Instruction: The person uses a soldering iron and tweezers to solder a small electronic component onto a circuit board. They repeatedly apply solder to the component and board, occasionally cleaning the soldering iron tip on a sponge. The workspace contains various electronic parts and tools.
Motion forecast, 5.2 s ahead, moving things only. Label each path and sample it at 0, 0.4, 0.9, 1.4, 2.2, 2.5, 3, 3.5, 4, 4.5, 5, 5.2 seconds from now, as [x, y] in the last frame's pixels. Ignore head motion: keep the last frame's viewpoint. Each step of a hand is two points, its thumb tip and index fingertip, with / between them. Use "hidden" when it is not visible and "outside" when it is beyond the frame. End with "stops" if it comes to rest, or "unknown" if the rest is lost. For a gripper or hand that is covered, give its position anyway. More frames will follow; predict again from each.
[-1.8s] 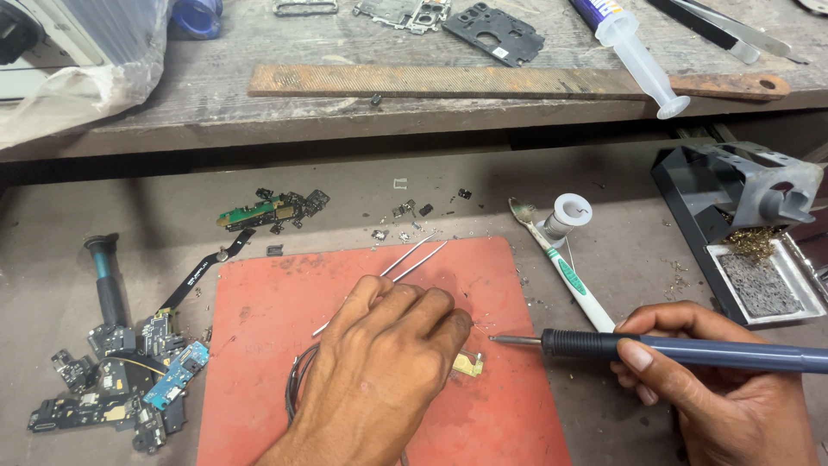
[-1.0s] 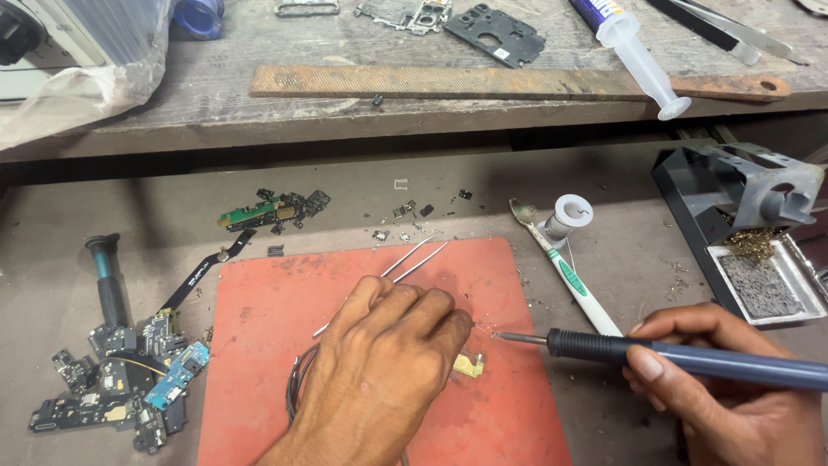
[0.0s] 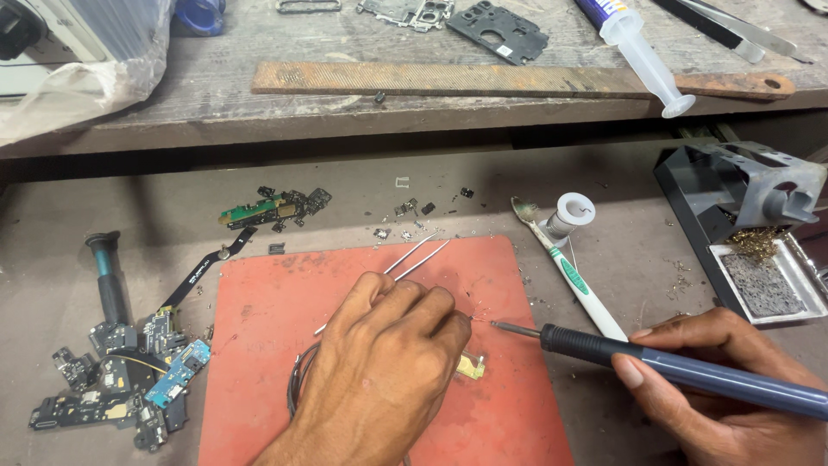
blue soldering iron with black grip: [657, 362] [655, 363] [658, 363] [658, 363] [661, 358] [658, 360] [659, 356] [682, 349] [665, 348] [651, 356] stops
left hand: [443, 351]/[450, 335] [441, 350]/[448, 336] [441, 350]/[449, 336] [443, 350]/[450, 336] [446, 344]/[452, 332] [450, 344]/[449, 332] [449, 342]/[452, 331] [457, 331]/[457, 320] [441, 359]/[457, 329] stops
right hand: [629, 355]/[649, 344] [628, 360]/[645, 349] [629, 362]/[648, 348] [630, 360]/[646, 346] [637, 352]/[651, 337] [632, 356]/[651, 341] [631, 350]/[649, 336] [661, 337]/[679, 324] [633, 350]/[654, 324] [616, 362]/[633, 331] [620, 367]/[635, 335] [620, 366]/[628, 335]

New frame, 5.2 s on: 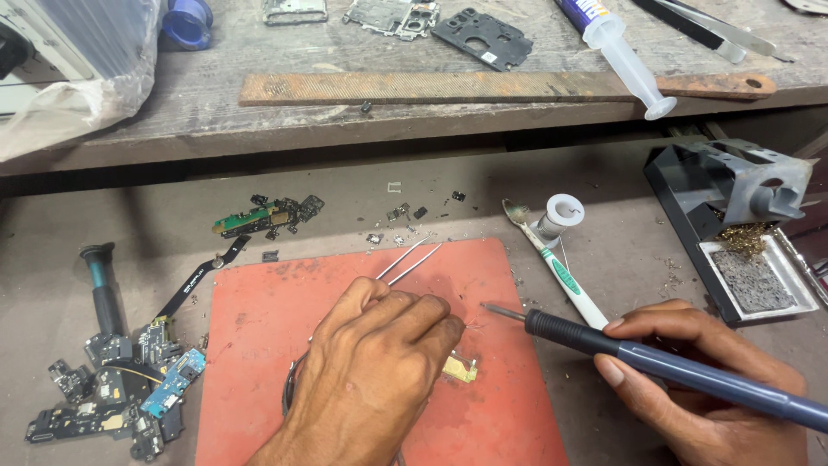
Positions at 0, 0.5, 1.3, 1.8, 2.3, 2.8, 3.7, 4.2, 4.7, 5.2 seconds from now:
blue soldering iron with black grip: [646, 359] [649, 378] [668, 346] [677, 334] [677, 311] [689, 300] [662, 321] [653, 326] [662, 317] [672, 315]
coiled thin black cable: [287, 386] [284, 390] [277, 395] [277, 394] [275, 394] [273, 398] [273, 396] [274, 394] [272, 406] outside
left hand: [433, 362]/[448, 335] [432, 357]/[447, 333] [429, 357]/[444, 330] [430, 354]/[443, 330] [429, 354]/[445, 333] [429, 356]/[445, 332] [423, 384]/[446, 328] [431, 360]/[444, 326] [427, 352]/[445, 328] [439, 329]/[438, 318]
right hand: [611, 366]/[618, 334] [608, 377]/[609, 359] [650, 336]/[640, 326] [696, 308]/[674, 330] [706, 282]/[668, 341] [732, 276]/[687, 321] [642, 329]/[636, 302] [627, 331]/[625, 309] [660, 316]/[638, 301] [697, 309]/[653, 288]

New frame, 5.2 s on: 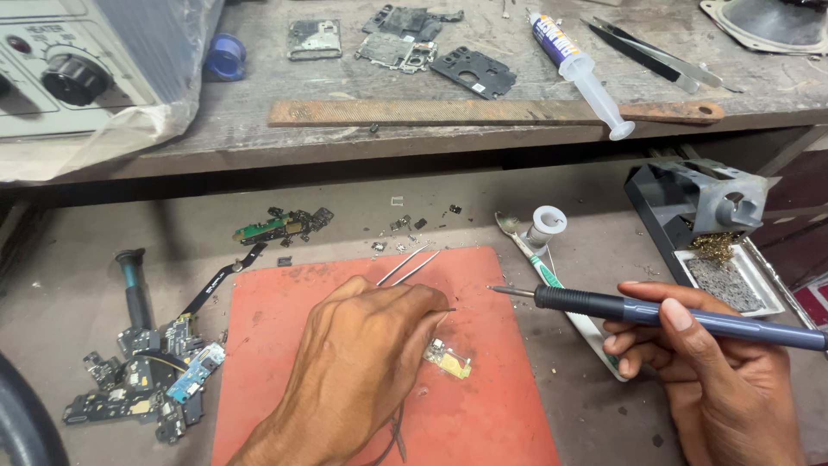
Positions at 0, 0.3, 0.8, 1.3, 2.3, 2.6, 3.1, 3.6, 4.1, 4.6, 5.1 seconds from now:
blue soldering iron with black grip: [651, 313] [659, 308] [644, 310] [632, 312] [660, 306] [663, 308] [656, 305] [657, 303] [649, 298] [638, 301] [638, 297]
coiled thin black cable: [391, 438] [387, 444] [360, 427] [349, 427] stops
left hand: [438, 321]/[437, 311] [419, 336]/[416, 319] [370, 349]/[363, 337] [328, 347]/[332, 324] [375, 358]/[380, 342] [384, 347]/[383, 335] [367, 354]/[371, 337] [388, 352]/[375, 295] [363, 321]/[385, 298] [388, 328]/[382, 265] [413, 309]/[428, 282]
right hand: [672, 306]/[634, 289] [725, 296]/[659, 288] [654, 313]/[645, 292] [697, 305]/[649, 293] [760, 317]/[680, 297] [762, 320]/[682, 301] [757, 314]/[675, 298] [758, 311]/[675, 296] [725, 304]/[666, 289] [709, 305]/[655, 290] [711, 299]/[652, 284]

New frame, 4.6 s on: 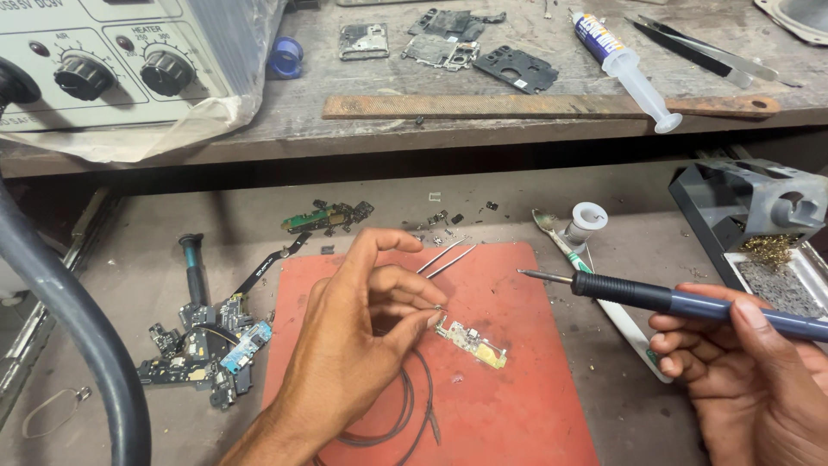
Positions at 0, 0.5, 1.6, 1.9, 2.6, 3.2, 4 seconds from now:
blue soldering iron with black grip: [675, 303] [675, 298] [664, 303] [664, 300] [635, 286] [648, 294] [770, 278]
left hand: [423, 314]/[419, 254] [447, 296]/[461, 273] [444, 312]/[454, 295] [447, 315]/[459, 282] [438, 304]/[456, 287] [438, 297]/[459, 287] [441, 297]/[453, 285]
right hand: [751, 308]/[693, 292] [753, 301]/[691, 285] [715, 309]/[678, 292] [713, 308]/[679, 289] [675, 297]/[652, 270] [693, 288]/[657, 280] outside/[789, 327]

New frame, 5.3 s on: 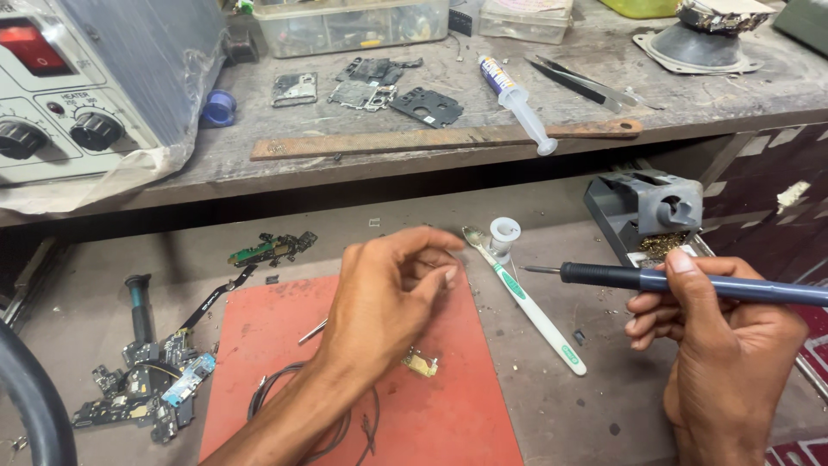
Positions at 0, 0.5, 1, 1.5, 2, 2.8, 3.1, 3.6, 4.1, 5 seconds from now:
blue soldering iron with black grip: [660, 281] [661, 282] [673, 275] [650, 268] [655, 262] [651, 255] [662, 256] [689, 268] [681, 273] [672, 281]
white solder wire spool: [502, 237] [503, 235] [487, 226] [502, 237] [529, 253] [530, 255] [488, 238] [483, 271] [489, 262] [482, 260]
left hand: [446, 270]/[458, 247] [492, 247]/[506, 223] [485, 226]/[486, 209] [498, 242]/[502, 221] [524, 272]/[534, 249] [507, 284]/[513, 271] [468, 240]/[492, 221] [470, 268]/[483, 255] [474, 268]/[488, 250] [460, 261]/[480, 248]
right hand: [677, 256]/[664, 266] [672, 258]/[659, 267] [696, 254]/[682, 260] [666, 250]/[632, 251] [650, 256]/[622, 246] [652, 257]/[623, 244] [697, 248]/[649, 236] [752, 254]/[695, 269] [738, 254]/[687, 265] [689, 259]/[673, 271]

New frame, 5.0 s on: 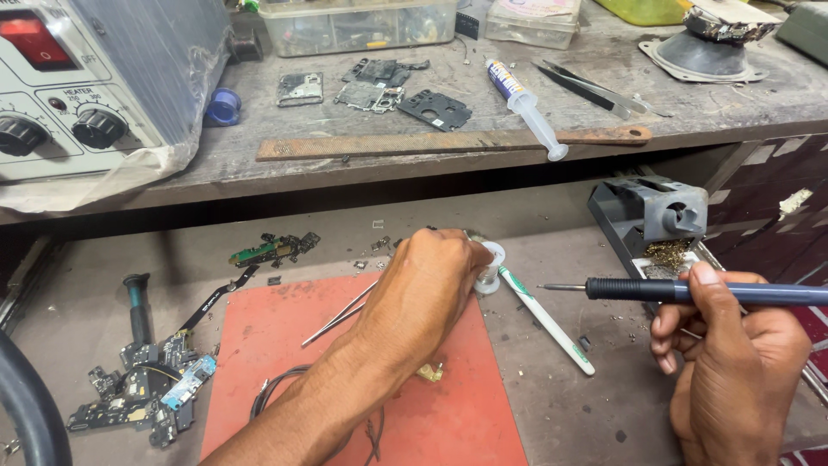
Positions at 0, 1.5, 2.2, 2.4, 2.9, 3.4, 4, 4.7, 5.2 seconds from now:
left hand: [469, 267]/[489, 253] [468, 270]/[493, 257] [482, 270]/[496, 257] [479, 275]/[497, 262] [473, 275]/[496, 260] [468, 278]/[491, 266] stops
right hand: [702, 270]/[685, 281] [711, 264]/[701, 291] [723, 267]/[707, 298] [715, 266]/[707, 291] [713, 263]/[700, 289] [711, 262]/[700, 290] [709, 261]/[698, 290] [702, 258]/[699, 291] [704, 260]/[704, 295]

